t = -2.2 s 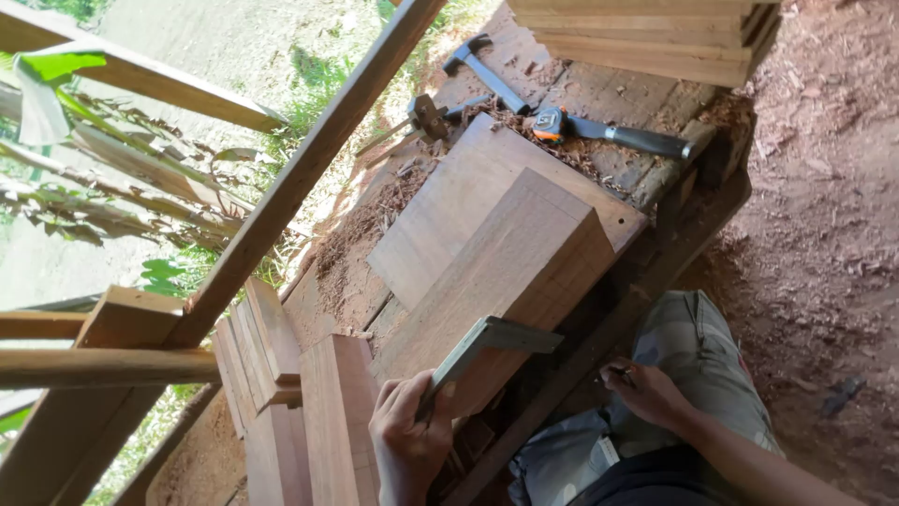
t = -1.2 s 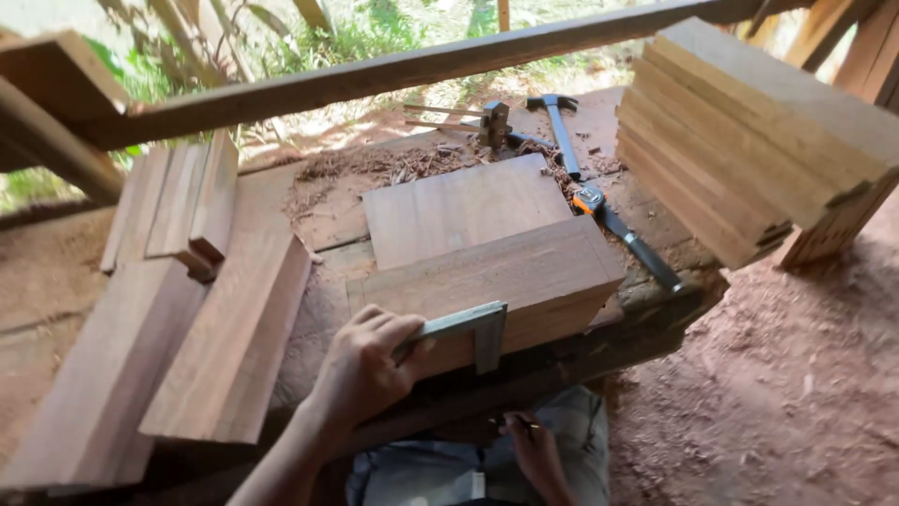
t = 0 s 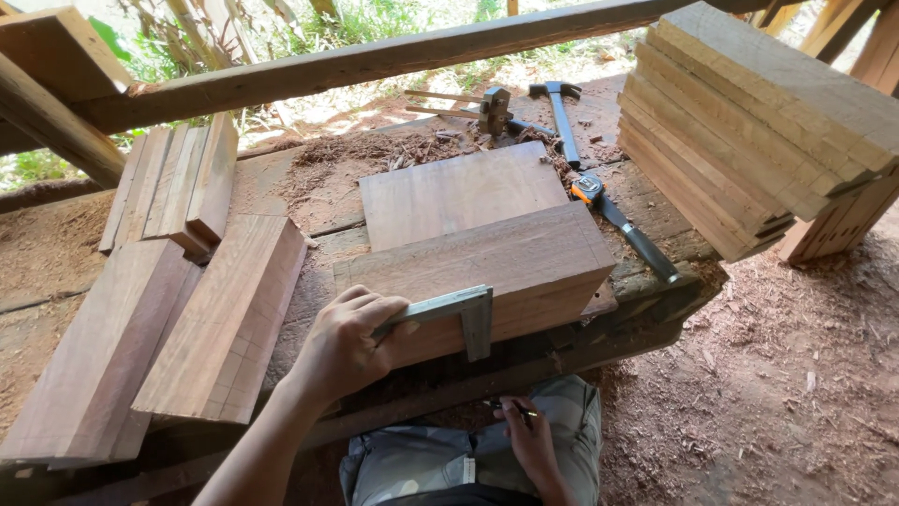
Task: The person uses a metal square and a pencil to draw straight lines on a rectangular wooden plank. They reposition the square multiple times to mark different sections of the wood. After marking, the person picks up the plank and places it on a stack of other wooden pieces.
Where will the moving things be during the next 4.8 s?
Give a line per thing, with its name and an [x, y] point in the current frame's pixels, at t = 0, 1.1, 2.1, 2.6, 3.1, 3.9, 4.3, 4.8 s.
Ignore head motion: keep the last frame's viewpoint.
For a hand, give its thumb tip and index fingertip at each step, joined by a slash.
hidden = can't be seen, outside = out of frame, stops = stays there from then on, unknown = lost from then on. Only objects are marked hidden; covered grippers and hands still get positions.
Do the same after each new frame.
black and yellow pencil: [523, 410] [535, 388] [536, 381] [540, 394] [523, 389] [533, 391] [534, 387] [555, 389]
left hand: [408, 328]/[406, 309] [423, 330]/[424, 314] stops
right hand: [512, 407]/[503, 397] [526, 385]/[523, 365] [526, 375]/[520, 358] [525, 379]/[524, 359] [513, 396]/[512, 374] [524, 387]/[519, 368] [522, 379]/[519, 363] [539, 375]/[530, 357]

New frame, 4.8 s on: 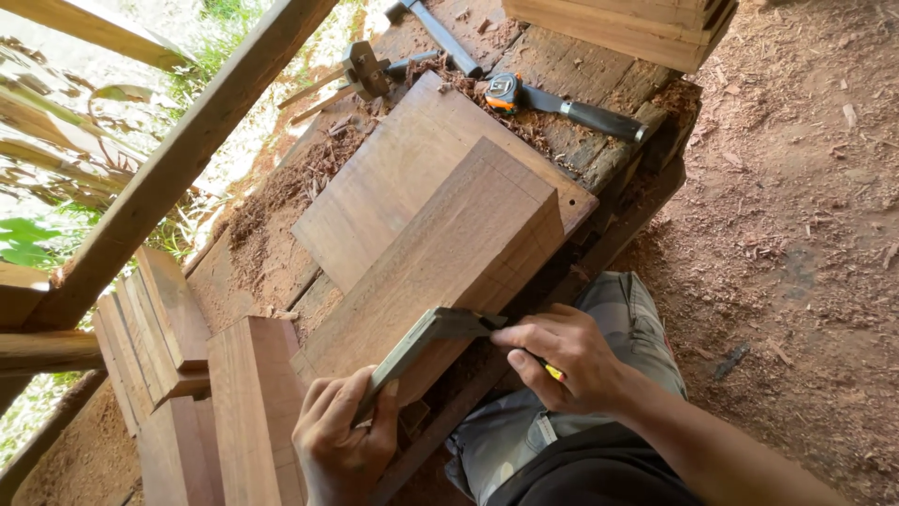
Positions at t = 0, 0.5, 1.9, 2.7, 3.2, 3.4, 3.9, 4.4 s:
metal try square: [419, 335] [418, 334] [385, 359] [399, 342] [397, 346] [398, 346] [400, 342] [408, 343]
black and yellow pencil: [538, 360] [536, 360] hidden hidden hidden hidden [554, 333] [535, 342]
left hand: [389, 388]/[373, 368] [389, 388]/[375, 368] [358, 408]/[342, 393] [372, 391]/[361, 381] [368, 399]/[359, 385] [370, 398]/[359, 383] [369, 395]/[358, 380] [375, 391]/[366, 378]
right hand: [515, 356]/[498, 342] [513, 355]/[493, 343] [547, 349]/[538, 354] [545, 353]/[536, 353] [546, 351]/[536, 351] [546, 349]/[537, 351] [550, 338]/[538, 323] [514, 343]/[504, 330]

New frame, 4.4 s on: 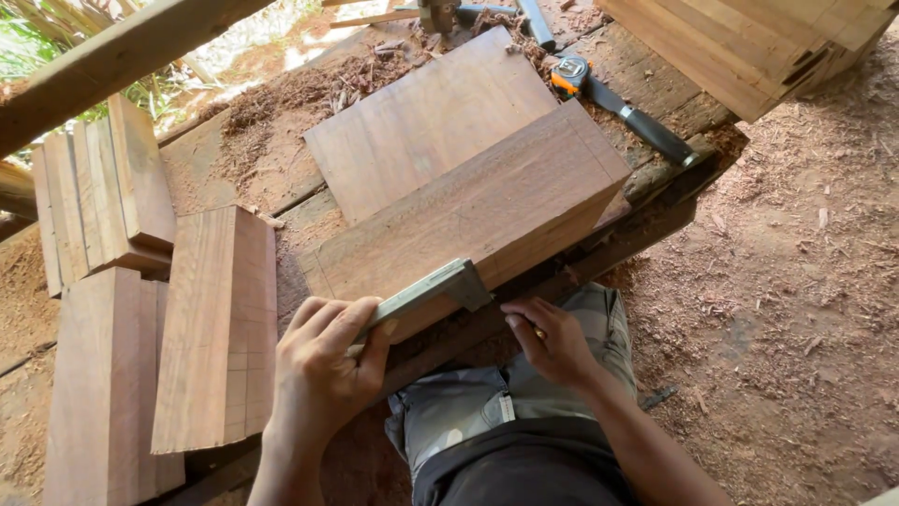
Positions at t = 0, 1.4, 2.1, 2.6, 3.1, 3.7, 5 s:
metal try square: [434, 285] [433, 284] [429, 285] [431, 286] [428, 287] [394, 311] [399, 305]
black and yellow pencil: [532, 327] [529, 326] [538, 328] [532, 324] [549, 351] [570, 375] [569, 365]
left hand: [384, 323]/[381, 306] [385, 326]/[380, 306] [382, 328]/[378, 306] [384, 328]/[378, 305] [384, 332]/[378, 310] [347, 350]/[342, 332] [380, 322]/[372, 310]
right hand: [512, 322]/[504, 307] [509, 318]/[504, 307] [520, 320]/[512, 308] [512, 317]/[507, 306] [530, 346]/[519, 332] [563, 381]/[552, 363] [560, 368]/[554, 350]

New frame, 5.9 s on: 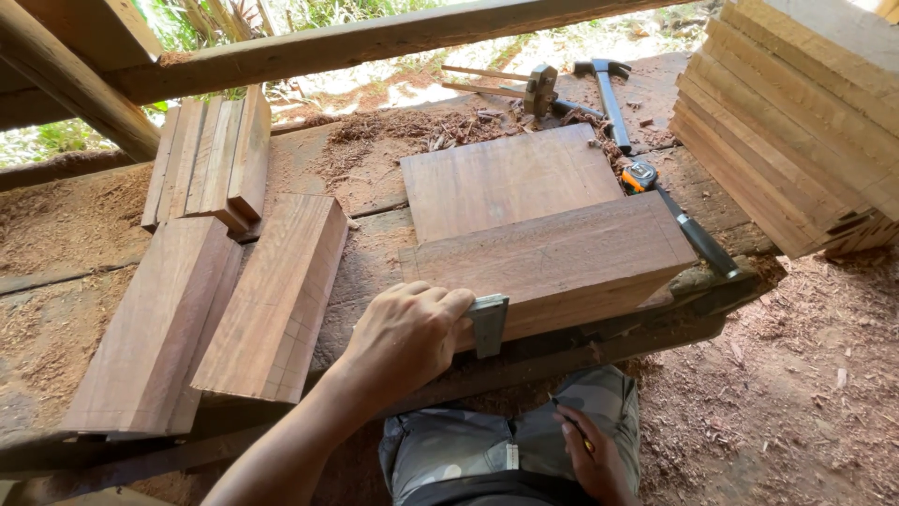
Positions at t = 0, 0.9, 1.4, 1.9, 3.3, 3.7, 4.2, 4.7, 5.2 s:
black and yellow pencil: [573, 426] [566, 408] [555, 389] [543, 378] [543, 386] [539, 377] [537, 375] [537, 381] [536, 388]
right hand: [567, 428]/[560, 408] [558, 413]/[549, 390] [551, 399]/[540, 371] [539, 376]/[525, 360] [536, 387]/[529, 359] [528, 370]/[519, 357] [528, 371]/[518, 359] [529, 379]/[525, 359] [528, 385]/[524, 367]

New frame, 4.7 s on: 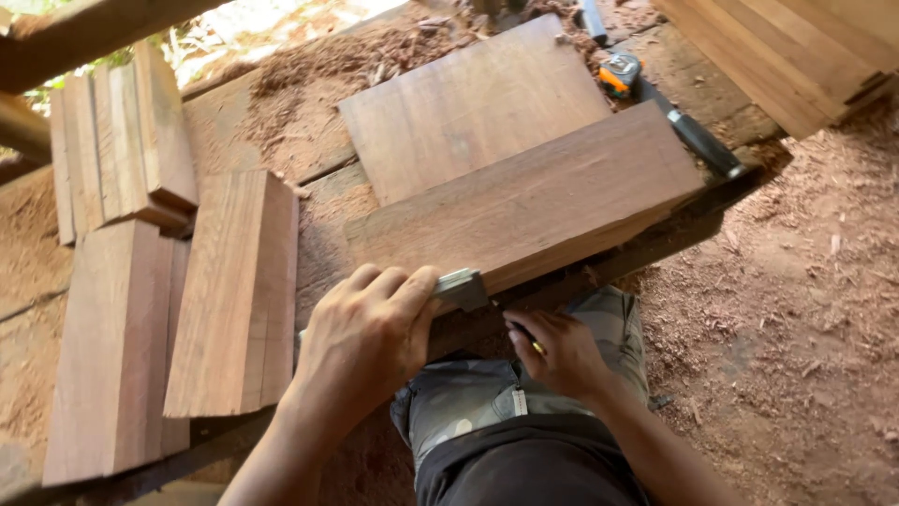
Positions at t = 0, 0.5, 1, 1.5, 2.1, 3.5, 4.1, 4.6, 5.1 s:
metal try square: [455, 285] [457, 285] [456, 286] [454, 288] [456, 291] [469, 374] [498, 369] [498, 397] [541, 388]
black and yellow pencil: [523, 333] [522, 342] [524, 342] [531, 348] [528, 350] [527, 397] [555, 385] [585, 374] [586, 365]
left hand: [431, 297]/[428, 275] [431, 297]/[433, 275] [433, 298]/[435, 275] [430, 299]/[430, 274] [433, 308]/[430, 278] [464, 393]/[458, 378] [502, 426]/[492, 366] [462, 461]/[481, 409] [560, 448]/[563, 364]
right hand: [514, 333]/[507, 312] [513, 341]/[506, 322] [513, 342]/[508, 324] [517, 340]/[508, 324] [512, 340]/[505, 326] [533, 411]/[511, 394] [517, 411]/[501, 371] [538, 391]/[563, 327] [576, 366]/[559, 336]

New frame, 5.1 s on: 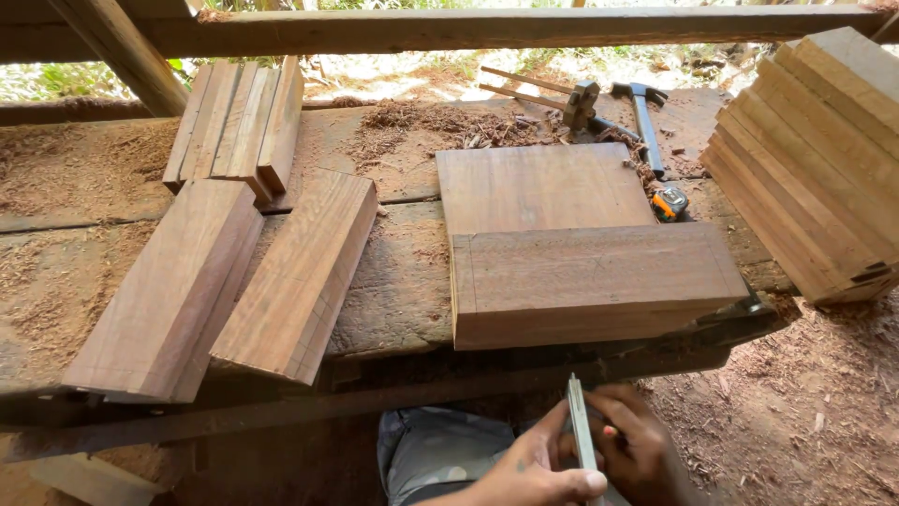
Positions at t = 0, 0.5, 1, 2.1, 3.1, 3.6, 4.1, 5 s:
metal try square: [582, 426] [521, 408] [435, 410] [659, 319] [564, 313] [560, 307] [569, 306] [568, 303]
black and yellow pencil: [608, 432] [600, 439] hidden [788, 350] [664, 308] [628, 301] [647, 301] [639, 312]
left hand: [592, 483]/[604, 413] [546, 433]/[536, 408] [425, 400]/[455, 413] [422, 322]/[441, 309] [408, 306]/[408, 257] [527, 326]/[538, 297] [533, 322]/[547, 297] [525, 320]/[541, 303]
right hand: [598, 430]/[588, 397] [585, 464]/[580, 421] [628, 393]/[618, 397] [741, 354]/[731, 334] [637, 321]/[626, 308] [601, 315]/[600, 297] [617, 315]/[624, 293] [615, 320]/[620, 285]

